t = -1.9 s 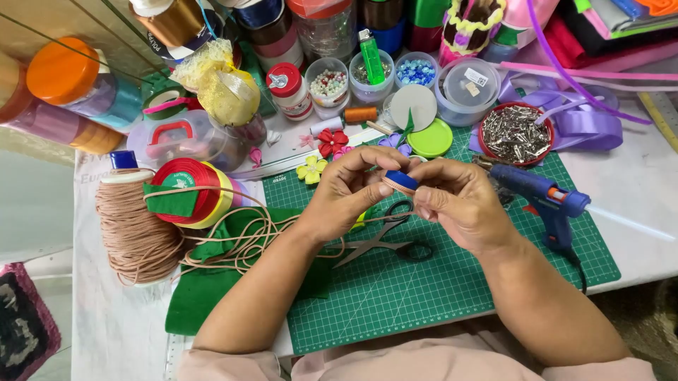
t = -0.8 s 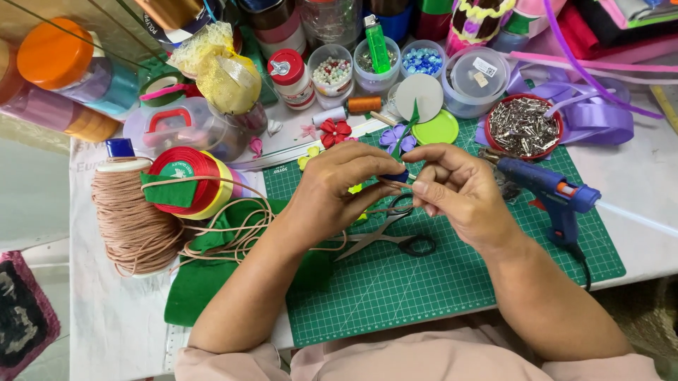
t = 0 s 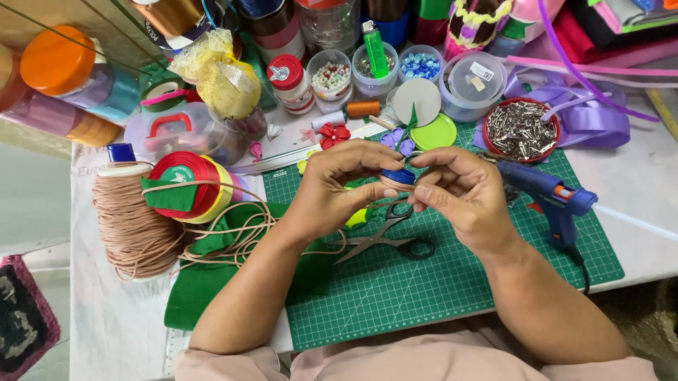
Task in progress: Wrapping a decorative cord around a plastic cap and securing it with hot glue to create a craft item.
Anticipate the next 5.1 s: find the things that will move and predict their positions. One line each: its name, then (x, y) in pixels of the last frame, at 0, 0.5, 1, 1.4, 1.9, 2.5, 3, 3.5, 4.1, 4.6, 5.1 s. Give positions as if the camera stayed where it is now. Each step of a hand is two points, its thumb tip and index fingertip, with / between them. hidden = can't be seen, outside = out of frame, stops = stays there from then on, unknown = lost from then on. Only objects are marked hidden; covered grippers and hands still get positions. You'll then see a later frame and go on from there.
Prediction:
blue plastic cap wrapped in cord: (397, 180) (398, 188) (402, 197) (396, 182) (399, 184) (401, 188) (398, 174) (399, 168) (384, 169) (390, 177) (395, 183)
blue hot glue gun: (549, 195) (549, 195) (549, 195) (549, 195) (549, 195) (549, 195) (549, 195) (549, 195) (550, 195) (576, 230) (497, 260)
tan decorative cord: (386, 204) (384, 208) (395, 219) (385, 212) (387, 212) (385, 219) (386, 205) (381, 206) (388, 190) (392, 199) (398, 212)
left hand: (399, 190)/(401, 163) (397, 196)/(400, 168) (401, 209)/(409, 181) (395, 190)/(397, 173) (398, 197)/(396, 175) (406, 207)/(405, 171) (392, 183)/(395, 174) (401, 173)/(396, 176) (371, 183)/(375, 183) (386, 195)/(380, 197) (386, 202)/(386, 206)
right hand: (417, 189)/(415, 162) (411, 195)/(410, 178) (405, 200)/(403, 190) (412, 191)/(410, 176) (418, 195)/(416, 173) (414, 199)/(413, 189) (421, 185)/(425, 170) (406, 196)/(415, 178) (550, 238)/(589, 213) (551, 243)/(551, 224) (482, 270)/(481, 253)

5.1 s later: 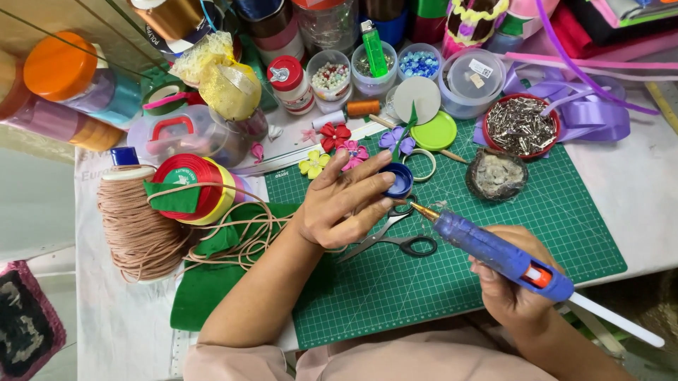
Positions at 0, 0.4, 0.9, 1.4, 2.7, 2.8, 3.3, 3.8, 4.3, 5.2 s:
blue plastic cap wrapped in cord: (395, 181) (398, 182) (400, 182) (401, 183) (402, 191) (402, 192) (404, 200) (402, 168) (384, 154) (363, 153)
blue hot glue gun: (498, 255) (490, 252) (486, 255) (487, 255) (505, 250) (506, 249) (512, 243) (546, 191) stops
tan decorative cord: (398, 210) (399, 211) (401, 210) (402, 210) (399, 216) (399, 217) (400, 224) (403, 195) (386, 181) (370, 198)
left hand: (386, 200)/(386, 203) (389, 202)/(391, 205) (389, 201)/(393, 204) (388, 200)/(392, 204) (380, 208)/(383, 205) (377, 209)/(385, 207) (377, 214)/(386, 215) (387, 185)/(390, 178) (379, 170)/(381, 163) (354, 160)/(361, 167)
right hand: (483, 265)/(482, 248) (477, 267)/(474, 252) (475, 267)/(475, 246) (475, 268)/(476, 248) (488, 262)/(486, 252) (490, 260)/(488, 249) (494, 254)/(496, 241) (540, 205)/(552, 201) (510, 278)/(520, 251) (397, 171)/(391, 173)

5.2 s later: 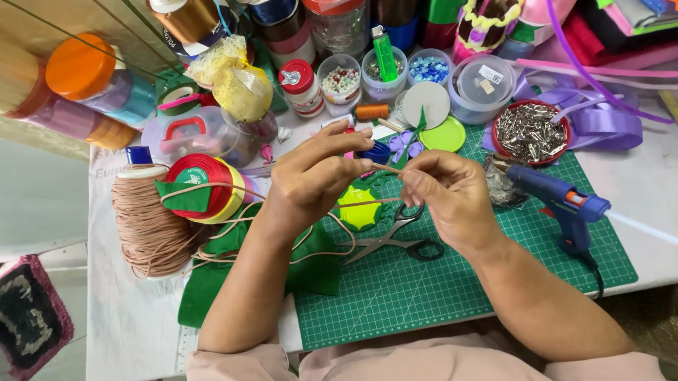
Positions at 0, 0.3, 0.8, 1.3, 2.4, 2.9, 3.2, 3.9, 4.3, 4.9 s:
blue plastic cap wrapped in cord: (374, 156) (382, 161) (390, 171) (390, 174) (390, 186) (378, 179) (389, 188) (374, 172) (395, 195) (396, 189)
tan decorative cord: (379, 201) (383, 201) (381, 203) (376, 207) (384, 210) (381, 202) (400, 206) (382, 202) (419, 211) (401, 214)
left hand: (364, 163)/(371, 169) (379, 172)/(379, 169) (386, 178)/(380, 171) (389, 178)/(375, 161) (396, 187)/(409, 160) (388, 188)/(388, 136) (402, 196)/(389, 142) (379, 181)/(356, 111) (403, 210)/(376, 129) (401, 206)/(377, 118)
right hand: (406, 174)/(400, 177) (409, 175)/(406, 180) (408, 180)/(409, 172) (402, 185)/(393, 159) (393, 186)/(393, 155) (397, 192)/(402, 152) (411, 194)/(427, 156) (405, 183)/(408, 183) (438, 196)/(436, 194) (425, 190)/(427, 199)

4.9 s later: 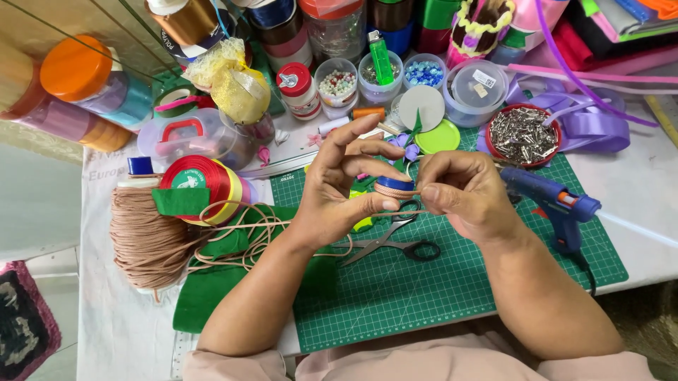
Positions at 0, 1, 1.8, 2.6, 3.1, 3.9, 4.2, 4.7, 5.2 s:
blue plastic cap wrapped in cord: (394, 187) (411, 177) (403, 175) (409, 162) (410, 160) (385, 159) (382, 164) (372, 197) (387, 184)
tan decorative cord: (399, 213) (391, 217) (389, 213) (397, 203) (396, 198) (387, 190) (390, 187) (329, 216) (344, 207)
left hand: (400, 205)/(376, 118) (404, 203)/(388, 131) (387, 177)/(397, 181) (414, 182)/(397, 144) (399, 170)/(386, 135) (379, 157)/(362, 125) (377, 164)/(357, 122) (371, 198)/(370, 139) (379, 177)/(371, 125)
right hand: (423, 189)/(425, 198) (430, 184)/(403, 167) (413, 186)/(394, 172) (413, 174)/(406, 153) (401, 172)/(410, 145) (400, 175)/(411, 138) (402, 176)/(415, 136) (384, 206)/(387, 143) (392, 202)/(403, 134)

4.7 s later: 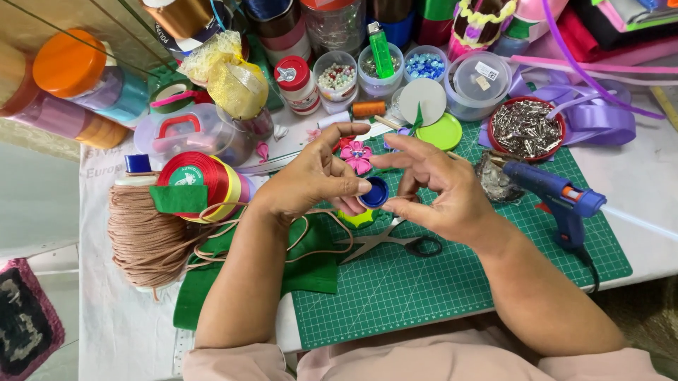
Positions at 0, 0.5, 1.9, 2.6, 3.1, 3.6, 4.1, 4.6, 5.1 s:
blue plastic cap wrapped in cord: (373, 193) (387, 179) (396, 153) (382, 131) (383, 136) (388, 143) (397, 147) (391, 143) (397, 145)
tan decorative cord: (328, 213) (344, 203) (390, 192) (383, 193) (371, 191) (375, 187) (395, 171) (344, 232) (381, 191)
left hand: (371, 194)/(370, 133) (379, 173)/(371, 120) (388, 164)/(346, 112) (370, 143)/(348, 111) (378, 151)/(347, 109) (389, 161)/(337, 99) (398, 163)/(337, 90) (386, 160)/(390, 163) (395, 158)/(340, 100)
right hand: (384, 202)/(388, 137) (393, 197)/(404, 128) (409, 175)/(477, 122) (397, 176)/(427, 139) (443, 146)/(431, 170) (413, 150)/(422, 151) (400, 147)/(399, 129) (486, 134)/(460, 170) (474, 136)/(457, 173)

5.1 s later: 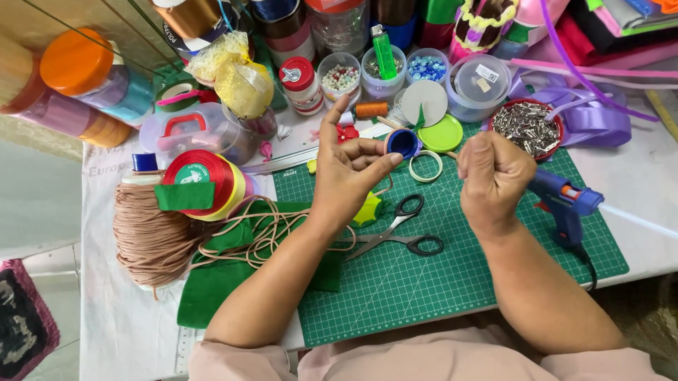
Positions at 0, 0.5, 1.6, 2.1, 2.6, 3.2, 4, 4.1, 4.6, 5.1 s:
blue plastic cap wrapped in cord: (402, 144) (406, 153) (413, 152) (411, 156) (409, 159) (397, 151) stops
blue hot glue gun: (556, 194) (556, 194) (556, 194) (556, 194) (556, 194) (556, 194) (569, 198) (574, 204) (481, 201) (475, 198)
tan decorative cord: (386, 189) (387, 197) (402, 175) (384, 189) stops
left hand: (399, 157)/(346, 101) (406, 169)/(356, 99) (404, 161)/(401, 152) (400, 156)/(394, 158) (395, 150)/(395, 157) (383, 144)/(382, 155) (390, 146)/(388, 154) (390, 148)/(389, 153) (394, 152)/(391, 158) (397, 154)/(392, 158)
right hand: (477, 136)/(460, 172) (408, 164)/(412, 133) (415, 164)/(418, 136) (412, 169)/(417, 138) (411, 171)/(414, 140) (492, 214)/(497, 232) (554, 208)/(548, 204) (556, 216)/(545, 213) (472, 217)/(475, 211) (466, 215)/(471, 207)

